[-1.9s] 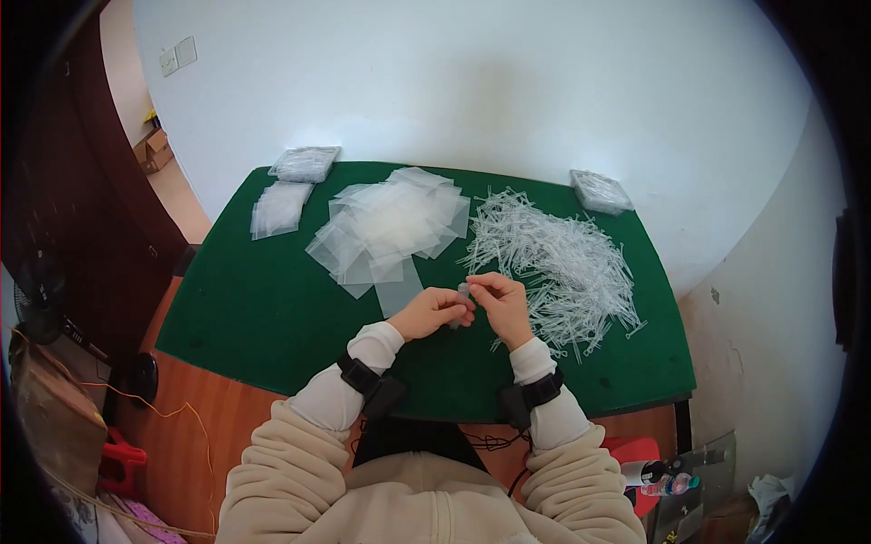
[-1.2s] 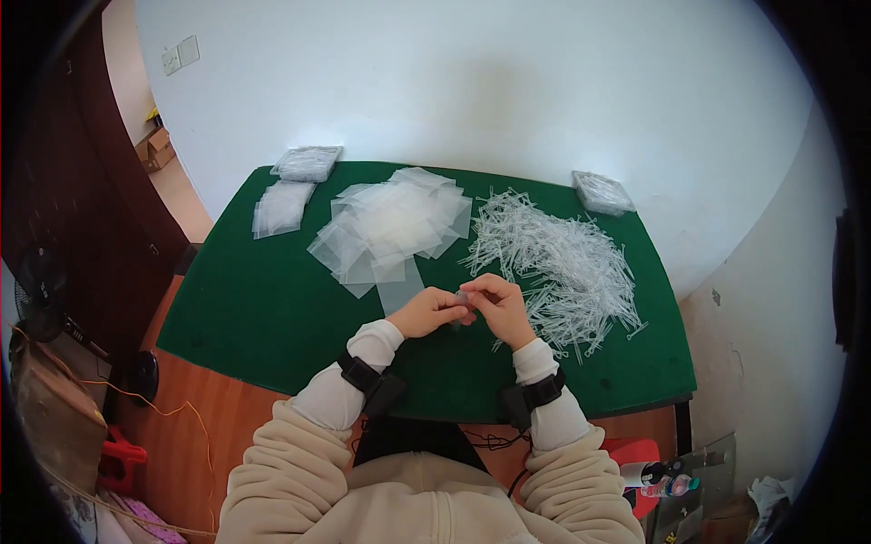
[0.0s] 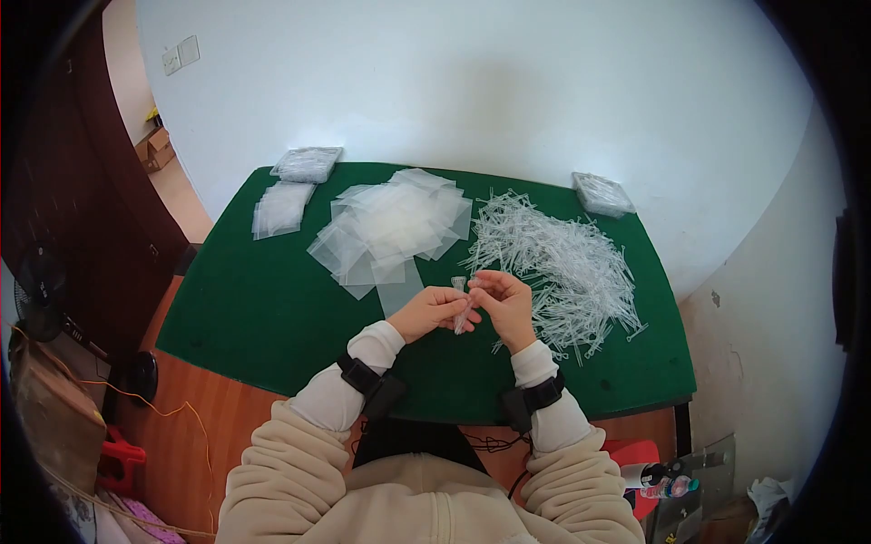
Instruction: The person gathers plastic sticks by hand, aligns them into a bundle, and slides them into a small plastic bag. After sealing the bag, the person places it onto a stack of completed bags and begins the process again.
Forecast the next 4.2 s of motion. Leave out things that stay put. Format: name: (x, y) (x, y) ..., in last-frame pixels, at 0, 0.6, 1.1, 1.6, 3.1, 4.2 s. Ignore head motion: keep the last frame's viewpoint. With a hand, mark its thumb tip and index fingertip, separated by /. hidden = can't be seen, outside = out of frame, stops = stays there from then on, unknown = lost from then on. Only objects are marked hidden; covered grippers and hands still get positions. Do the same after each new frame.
bundle of clear plastic sticks: (459, 305) (458, 304) (457, 303) (455, 299) (452, 292) (452, 284)
left hand: (465, 301)/(475, 307) (465, 300)/(474, 309) (463, 299)/(474, 305) (462, 294)/(472, 299) (457, 291)/(465, 291) (456, 287)/(464, 289)
right hand: (475, 292)/(477, 275) (474, 291)/(476, 269) (473, 292)/(477, 267) (507, 296)/(524, 284) (485, 288)/(487, 291) (465, 306)/(462, 299)

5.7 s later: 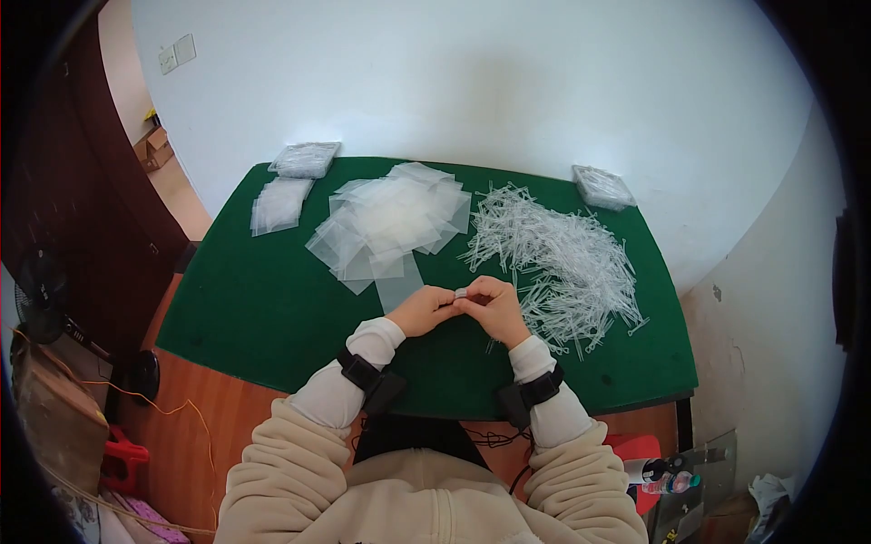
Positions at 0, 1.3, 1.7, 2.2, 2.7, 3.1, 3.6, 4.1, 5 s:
bundle of clear plastic sticks: (460, 295) (460, 296) (464, 294) (460, 288) (383, 247) (398, 252) (406, 264) (413, 265) (425, 273)
small clear zip bag: (399, 283) (399, 283) (399, 283) (399, 283) (396, 285) (453, 305) (450, 294) (440, 285) (447, 282)
left hand: (462, 309)/(454, 309) (461, 311)/(458, 307) (463, 309)/(461, 304) (461, 305)/(454, 302) (380, 238)/(386, 236) (399, 244)/(406, 241) (409, 252)/(415, 253) (413, 254)/(420, 255) (430, 267)/(439, 270)
right hand: (458, 302)/(463, 298) (457, 307)/(461, 301) (459, 305)/(463, 298) (459, 303)/(460, 289) (409, 322)/(404, 297) (485, 323)/(480, 306) (431, 310)/(447, 267) (432, 299)/(447, 260) (434, 290)/(450, 258)

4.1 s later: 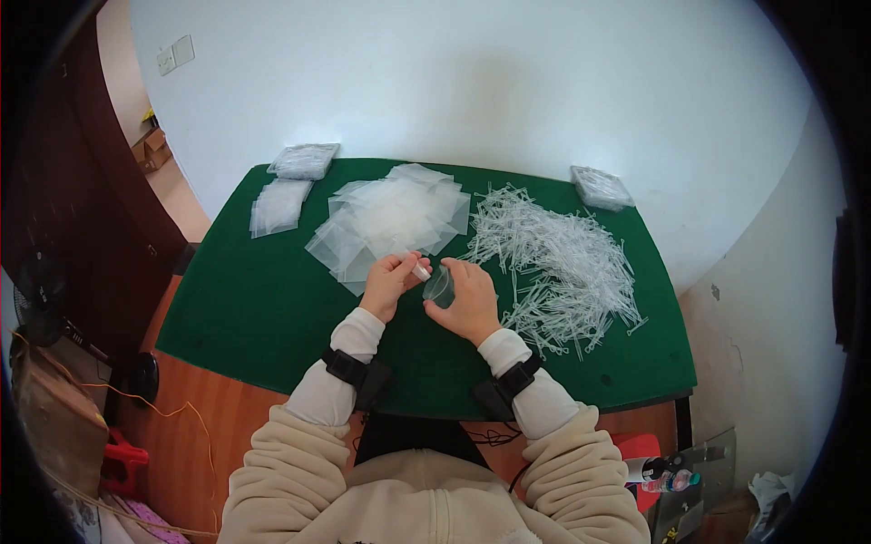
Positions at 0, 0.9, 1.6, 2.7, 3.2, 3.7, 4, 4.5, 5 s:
bundle of clear plastic sticks: (414, 267) (426, 274) (443, 323) (441, 319) (431, 293) (432, 309) (430, 294) (425, 292) (440, 303)
small clear zip bag: (441, 287) (447, 284) (435, 366) (441, 319) (430, 289) (432, 298) (431, 282) (426, 280) (442, 290)
left hand: (414, 256)/(420, 257) (430, 269)/(439, 271) (448, 329)/(448, 336) (433, 301)/(429, 298) (409, 259)/(406, 251) (424, 265)/(418, 271) (407, 249)/(411, 262) (386, 239)/(405, 251) (402, 250)/(421, 262)
right hand: (433, 300)/(448, 262) (435, 291)/(451, 260) (449, 294)/(444, 296) (473, 270)/(454, 277) (453, 286)/(451, 295) (455, 284)/(454, 293) (460, 279)/(458, 289) (456, 282)/(449, 293) (478, 269)/(459, 285)

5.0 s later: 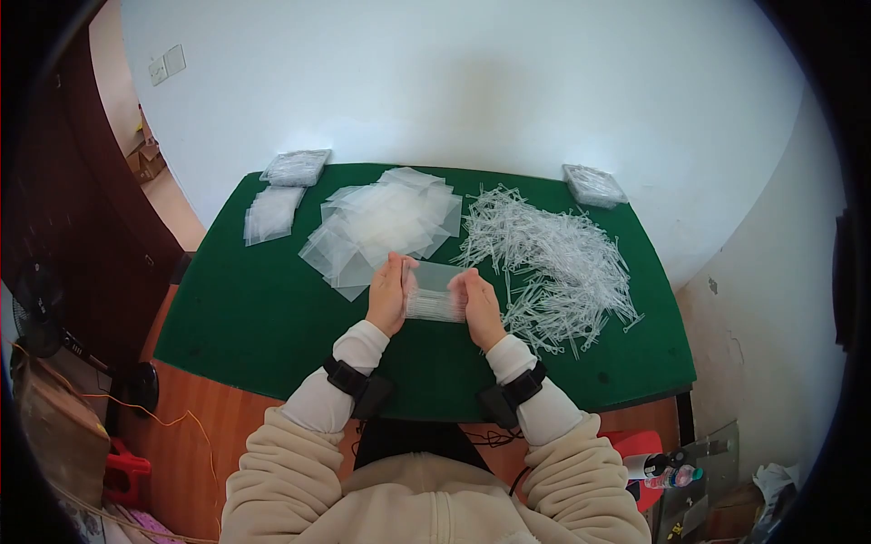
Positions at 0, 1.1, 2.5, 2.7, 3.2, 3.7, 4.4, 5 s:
bundle of clear plastic sticks: (433, 306) (460, 289) (433, 286) (431, 288) (436, 289) (439, 285) (430, 305) (437, 322)
small clear zip bag: (434, 292) (461, 278) (433, 292) (432, 295) (436, 298) (438, 292) (434, 310) (437, 321)
left hand: (393, 254)/(413, 266) (436, 288)/(424, 248) (429, 276)/(420, 269) (420, 269)/(416, 273) (418, 265)/(417, 274) (412, 260)/(420, 271) (415, 260)/(425, 273) (429, 289)/(428, 290)
right hand: (470, 271)/(451, 287) (484, 264)/(474, 282) (448, 286)/(447, 285) (449, 283)/(449, 285) (465, 273)/(463, 282) (476, 267)/(465, 279) (488, 260)/(481, 281) (440, 296)/(441, 304)

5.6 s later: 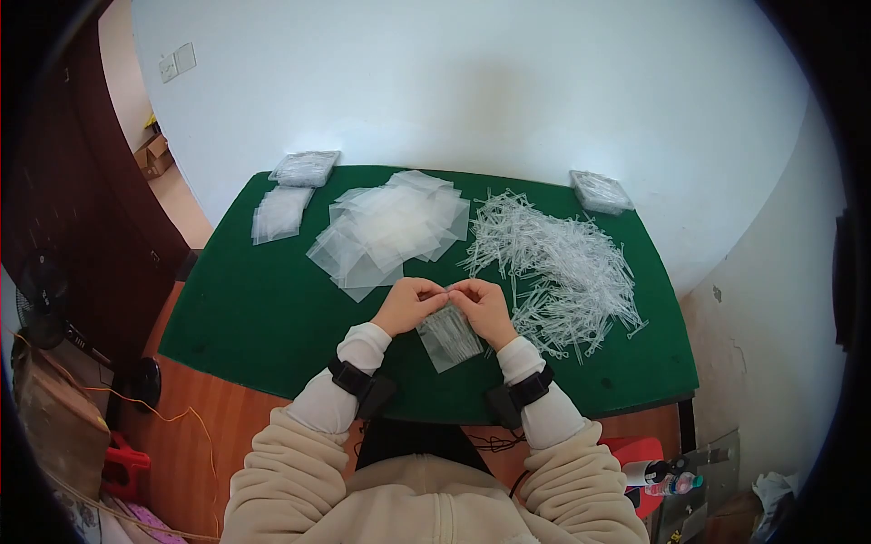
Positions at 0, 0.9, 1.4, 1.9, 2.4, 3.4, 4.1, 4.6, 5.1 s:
bundle of clear plastic sticks: (450, 332) (458, 320) (461, 336) (453, 328) (447, 339) (473, 316) (467, 328) (444, 341) (442, 345)
small clear zip bag: (448, 332) (458, 317) (461, 330) (453, 323) (446, 335) (473, 313) (468, 327) (447, 335) (448, 341)
right hand: (453, 295)/(452, 294) (473, 281)/(473, 277) (455, 301)/(458, 298) (467, 293)/(469, 293) (454, 298)/(458, 296) (488, 273)/(487, 277) (446, 295)/(438, 300) (457, 289)/(454, 296) (446, 300)/(450, 302)

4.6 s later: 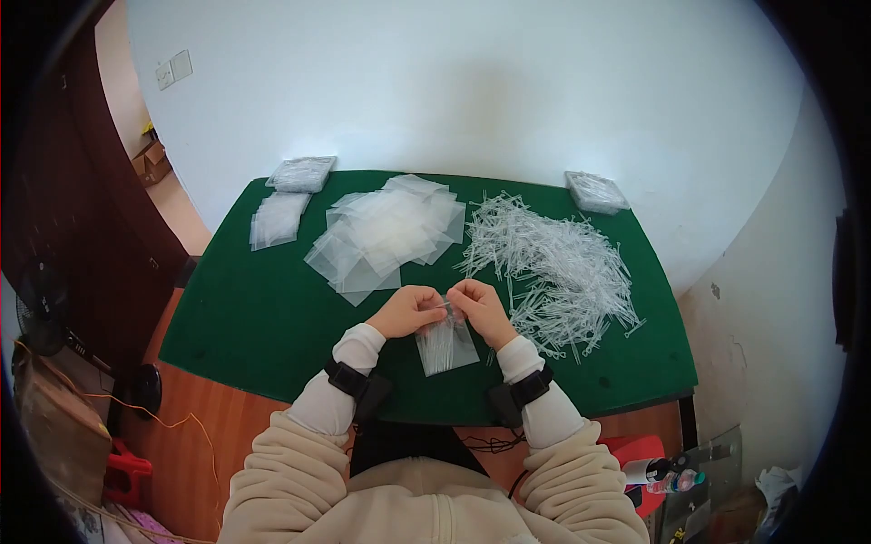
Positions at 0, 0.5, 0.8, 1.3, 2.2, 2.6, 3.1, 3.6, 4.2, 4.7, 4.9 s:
right hand: (453, 291)/(450, 298) (442, 302)/(447, 304) (441, 302)/(446, 304) (440, 305)/(447, 306) (440, 306)/(446, 307) (440, 310)/(445, 309) (440, 309)/(445, 310) (447, 302)/(449, 300) (453, 295)/(453, 296) stops

